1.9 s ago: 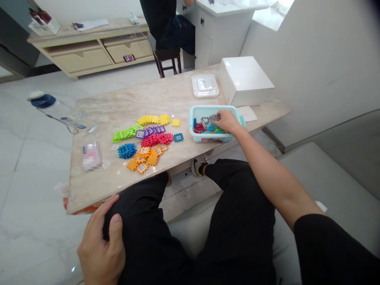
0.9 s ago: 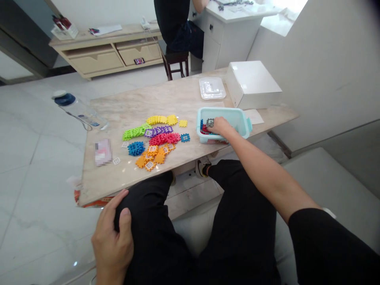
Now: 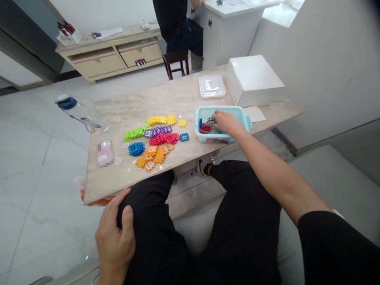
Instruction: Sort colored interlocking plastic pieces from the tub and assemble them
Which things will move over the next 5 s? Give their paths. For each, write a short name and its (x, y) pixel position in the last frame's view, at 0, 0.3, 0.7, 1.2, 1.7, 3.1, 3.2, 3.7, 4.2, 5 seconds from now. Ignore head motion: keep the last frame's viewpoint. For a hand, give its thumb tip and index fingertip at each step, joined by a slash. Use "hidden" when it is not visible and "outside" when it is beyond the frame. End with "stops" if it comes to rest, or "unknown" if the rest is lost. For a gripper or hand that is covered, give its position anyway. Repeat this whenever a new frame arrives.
thick stack of gray interlocking pieces: (212, 120) (211, 122) (212, 124) (212, 124) (218, 114) (114, 131) (108, 133) (140, 133) (136, 141) (140, 142)
left hand: (128, 206)/(130, 190) (128, 207)/(129, 191) (127, 206)/(128, 191) (128, 206)/(129, 191) (131, 208)/(133, 191) (111, 123)/(119, 128) (106, 125)/(112, 128) (141, 129)/(143, 128) (128, 135)/(138, 136) (131, 135)/(137, 137)
right hand: (214, 125)/(212, 120) (215, 125)/(212, 121) (215, 127)/(211, 122) (215, 128)/(213, 125) (217, 118)/(218, 116) (127, 142)/(126, 125) (135, 137)/(134, 121) (139, 126)/(138, 120) (134, 134)/(135, 132) (137, 153)/(128, 135)

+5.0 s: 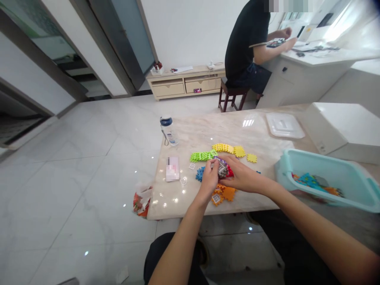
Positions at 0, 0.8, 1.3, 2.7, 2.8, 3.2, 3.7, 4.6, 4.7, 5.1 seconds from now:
thick stack of gray interlocking pieces: (221, 169) (203, 171) (207, 171) (218, 176) (215, 173) (217, 171) (214, 173) stops
left hand: (214, 159)/(215, 162) (207, 165)/(205, 164) (218, 167)/(212, 164) (217, 162)/(221, 168) (218, 162)/(220, 169) (219, 163)/(222, 169) (220, 169)/(222, 165) (216, 166)/(218, 171) stops
right hand: (216, 179)/(211, 158) (207, 178)/(199, 170) (211, 181)/(206, 168) (210, 188)/(203, 166) (210, 187)/(203, 164) (209, 182)/(205, 168) (209, 182)/(204, 171) (208, 184)/(205, 166) (208, 182)/(205, 166) (207, 184)/(202, 165)

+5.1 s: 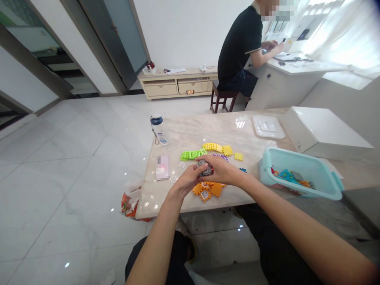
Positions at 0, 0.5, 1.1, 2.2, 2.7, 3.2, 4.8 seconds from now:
thick stack of gray interlocking pieces: (204, 169) (204, 170) (204, 171) (195, 172) (186, 182) stops
left hand: (209, 165)/(212, 168) (207, 164)/(211, 166) (205, 163)/(210, 164) (194, 170)/(196, 171) (192, 178)/(187, 175) (194, 163)/(189, 163) (215, 178)/(217, 175)
right hand: (199, 180)/(195, 163) (199, 181)/(193, 165) (199, 179)/(192, 166) (190, 188)/(190, 164) (220, 156)/(220, 150) (266, 137)/(263, 131) (295, 162)/(297, 160)

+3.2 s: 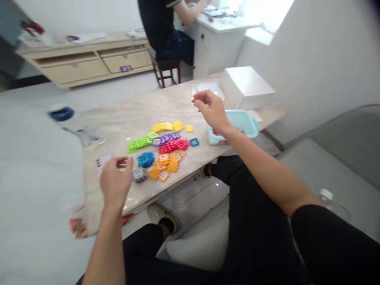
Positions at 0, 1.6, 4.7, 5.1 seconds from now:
left hand: (136, 155)/(132, 156) (163, 161)/(165, 157) (161, 153)/(161, 157) (161, 153)/(160, 157)
right hand: (198, 105)/(195, 101) (231, 122)/(233, 120) unknown

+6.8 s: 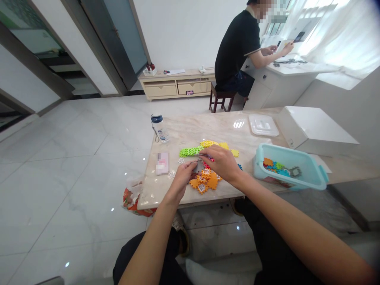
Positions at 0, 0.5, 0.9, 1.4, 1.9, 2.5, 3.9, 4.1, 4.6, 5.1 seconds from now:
small bunch of gray interlocking pieces: (201, 164) (196, 166) (203, 168) (203, 166) (203, 161) (207, 158) (206, 165) (191, 168) (181, 177) (188, 174)
left hand: (198, 162)/(199, 165) (197, 160)/(198, 164) (204, 161)/(204, 163) (200, 158)/(204, 165) (199, 157)/(203, 162) (203, 161)/(200, 164) (193, 167)/(193, 171) (175, 160)/(175, 162) (160, 159)/(163, 157) (192, 154)/(190, 150)
right hand: (201, 157)/(198, 157) (196, 173)/(192, 167) (202, 174)/(195, 165) (201, 174)/(196, 163) (200, 171)/(197, 155) (204, 168)/(201, 152) (204, 170)/(202, 160) (196, 174)/(194, 165) (186, 183)/(184, 175) (224, 160)/(224, 155)

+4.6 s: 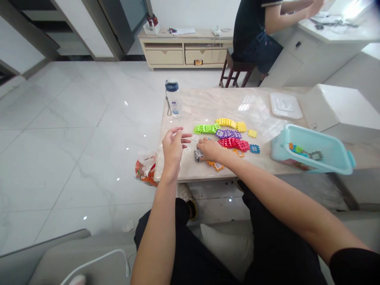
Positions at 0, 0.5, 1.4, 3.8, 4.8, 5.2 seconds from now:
small bunch of gray interlocking pieces: (200, 151) (212, 148) (212, 148) (212, 148) hidden hidden
left hand: (183, 129)/(184, 128) (219, 126)/(214, 122) (253, 134)/(243, 129) (248, 135)/(244, 134) (230, 133)/(225, 140) (228, 134)/(224, 143)
right hand: (202, 158)/(200, 150) (249, 137)/(249, 132) (302, 160)/(298, 151) unknown

